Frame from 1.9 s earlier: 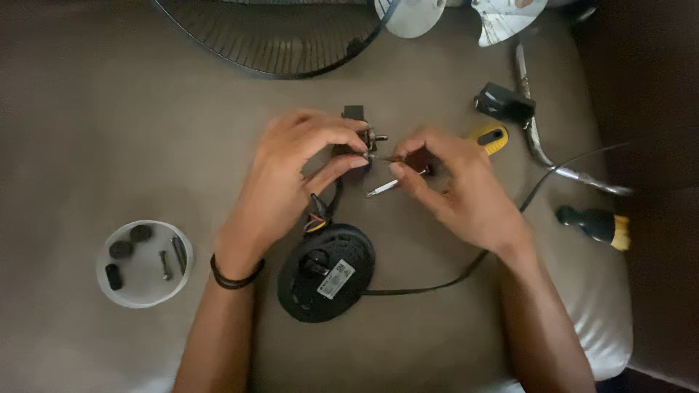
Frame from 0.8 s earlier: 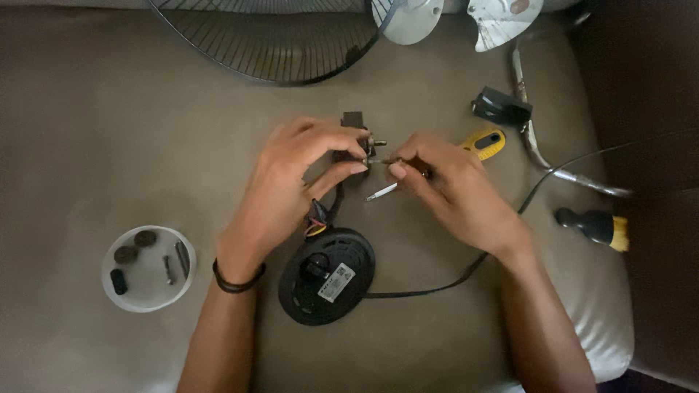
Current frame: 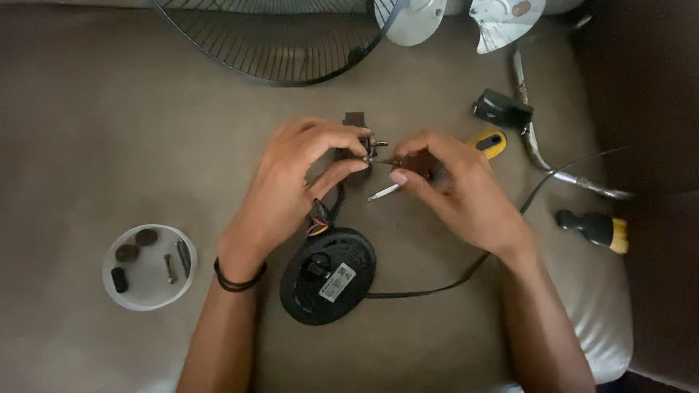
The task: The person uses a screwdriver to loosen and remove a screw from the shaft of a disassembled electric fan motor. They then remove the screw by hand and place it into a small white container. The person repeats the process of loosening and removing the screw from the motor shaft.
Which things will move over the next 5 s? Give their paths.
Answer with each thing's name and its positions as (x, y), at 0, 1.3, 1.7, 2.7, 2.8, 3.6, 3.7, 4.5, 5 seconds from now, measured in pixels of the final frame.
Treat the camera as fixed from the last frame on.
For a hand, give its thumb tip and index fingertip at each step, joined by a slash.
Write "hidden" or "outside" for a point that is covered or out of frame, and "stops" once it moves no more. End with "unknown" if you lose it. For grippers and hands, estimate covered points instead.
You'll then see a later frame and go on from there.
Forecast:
right hand: (395, 177)/(400, 157) (394, 177)/(401, 147) (395, 172)/(401, 159) (398, 172)/(403, 148) (398, 172)/(404, 147) (398, 169)/(402, 146) (399, 169)/(406, 143) (403, 175)/(409, 148) (399, 171)/(402, 149)

